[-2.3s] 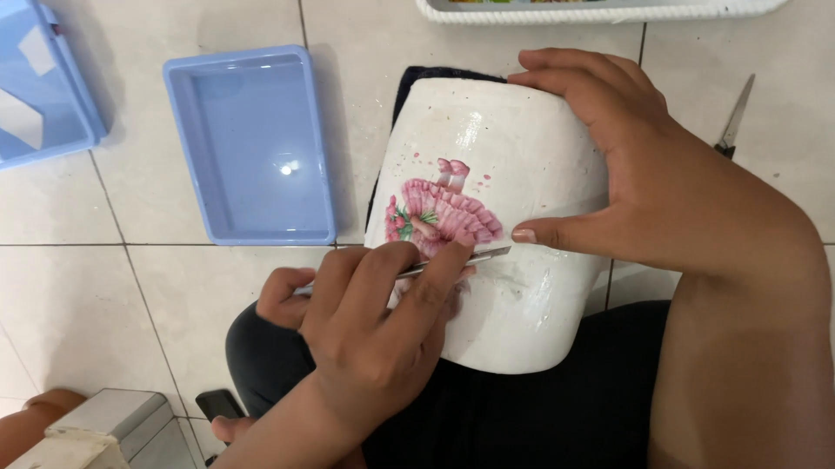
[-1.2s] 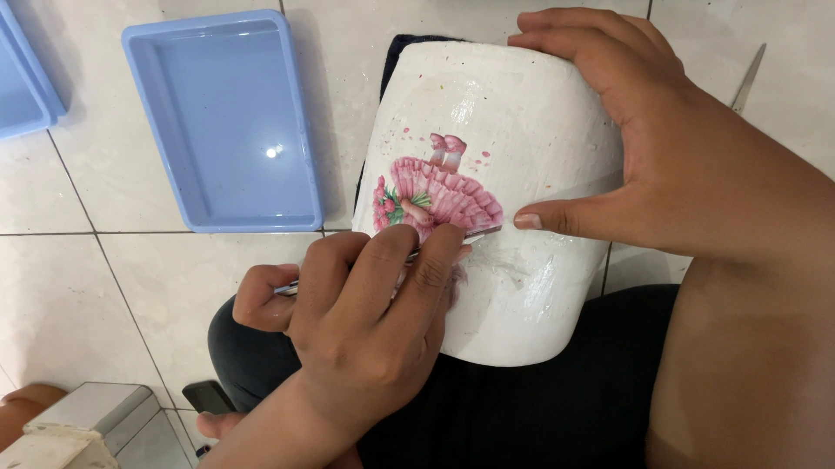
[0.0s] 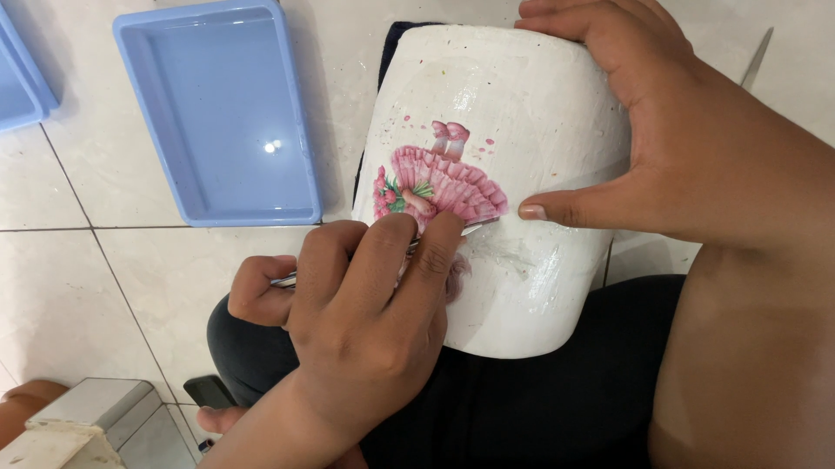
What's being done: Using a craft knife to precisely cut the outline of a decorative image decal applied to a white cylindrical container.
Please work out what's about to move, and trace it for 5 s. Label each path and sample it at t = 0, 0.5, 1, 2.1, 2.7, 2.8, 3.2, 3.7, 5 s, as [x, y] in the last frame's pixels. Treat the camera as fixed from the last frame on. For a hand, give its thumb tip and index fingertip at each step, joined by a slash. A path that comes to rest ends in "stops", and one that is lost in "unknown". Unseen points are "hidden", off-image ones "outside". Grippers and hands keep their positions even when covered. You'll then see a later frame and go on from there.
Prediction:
white container with girl decal: [492, 186] [493, 188] [493, 188] [492, 188] [492, 190] [491, 190] [486, 191] [500, 207] [493, 159]
metal craft knife: [404, 249] [404, 253] [405, 255] [408, 260] [407, 258] [403, 257] [394, 262] [368, 305] [483, 287]
left hand: [435, 247]/[451, 215] [439, 247]/[448, 218] [445, 249]/[449, 226] [442, 247]/[453, 226] [444, 246]/[452, 222] [444, 246]/[450, 223] [438, 244]/[446, 224] [451, 387]/[425, 285] [468, 326]/[465, 276]
right hand: [550, 216]/[541, 18] [552, 219]/[543, 20] [555, 219]/[542, 25] [556, 220]/[545, 24] [552, 216]/[540, 27] [551, 218]/[539, 27] [534, 207]/[544, 26] [562, 161]/[566, 12] [571, 224]/[649, 29]

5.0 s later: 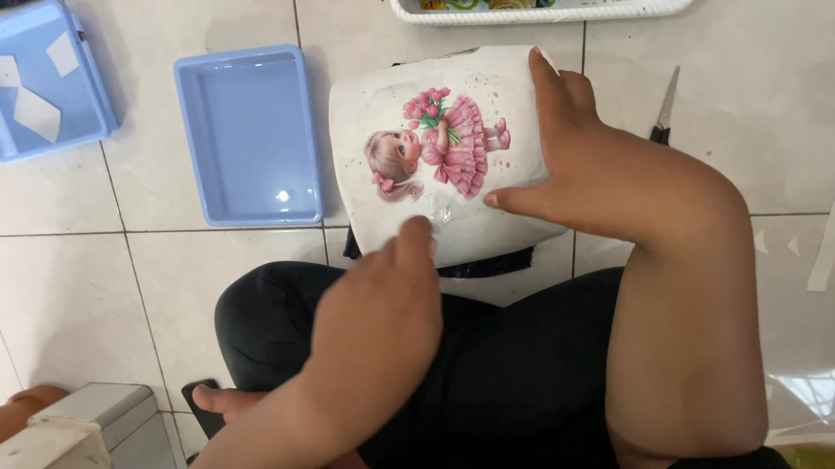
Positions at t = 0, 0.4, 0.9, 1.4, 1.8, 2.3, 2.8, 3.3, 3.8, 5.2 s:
metal craft knife: [432, 240] [462, 227] [460, 219] [459, 220] [459, 219] [456, 223] [452, 221] [445, 220] [440, 221] [421, 230]
left hand: [421, 272]/[417, 231] [441, 269]/[439, 229] [438, 261]/[433, 222] [435, 260]/[429, 223] [433, 261]/[428, 230] [425, 268]/[424, 240] [409, 261]/[413, 236] [396, 259]/[404, 242] [391, 256]/[403, 229] [382, 274]/[391, 244]

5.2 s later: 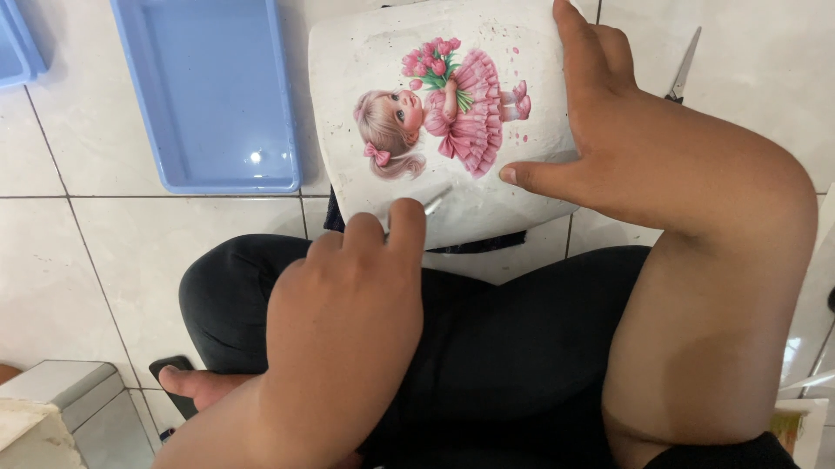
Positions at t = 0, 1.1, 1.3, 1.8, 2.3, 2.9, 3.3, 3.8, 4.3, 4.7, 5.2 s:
white container with girl decal: [442, 120] [446, 118] [446, 120] [460, 117] [434, 113] stops
metal craft knife: [427, 208] [434, 206] [411, 200] [342, 182] [284, 158] [452, 196] stops
left hand: [381, 258]/[392, 224] [397, 250]/[401, 233] [364, 216]/[323, 205] [377, 197]/[332, 161] [317, 177]/[273, 165] [423, 236]/[421, 227] [424, 241]/[421, 227] [423, 241]/[423, 230] [424, 237]/[422, 230] [420, 236]/[418, 229] [404, 228]/[404, 217]
right hand: [528, 175]/[582, 4] [516, 211]/outside [519, 206]/[587, 0] [539, 200]/[613, 11] [509, 199]/outside [507, 168]/outside [508, 170]/outside [505, 171]/outside [504, 173]/outside [510, 172]/outside [509, 174]/outside

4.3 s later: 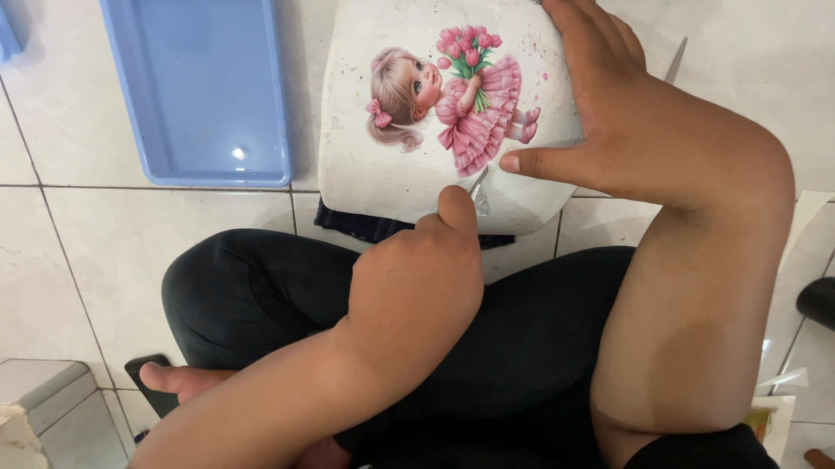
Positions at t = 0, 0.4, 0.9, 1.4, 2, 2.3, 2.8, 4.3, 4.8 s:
left hand: [443, 232]/[442, 225] [440, 231]/[439, 224] [424, 223]/[426, 212] [417, 225]/[421, 217] [425, 231]/[429, 228] [428, 232]/[432, 228] [429, 237]/[435, 225] [454, 240]/[452, 239] [456, 239]/[451, 240]

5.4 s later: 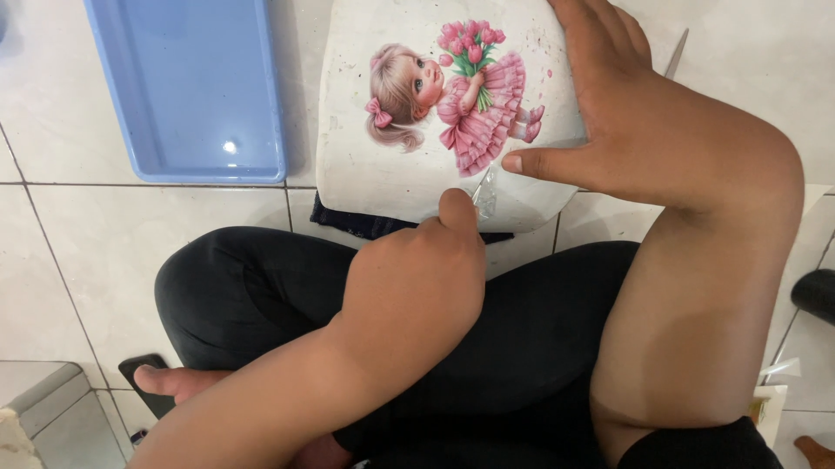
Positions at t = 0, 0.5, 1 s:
metal craft knife: [475, 194] [430, 198] [416, 183]
left hand: [456, 232]/[448, 231] [431, 207]/[438, 180] [416, 178]/[433, 161]

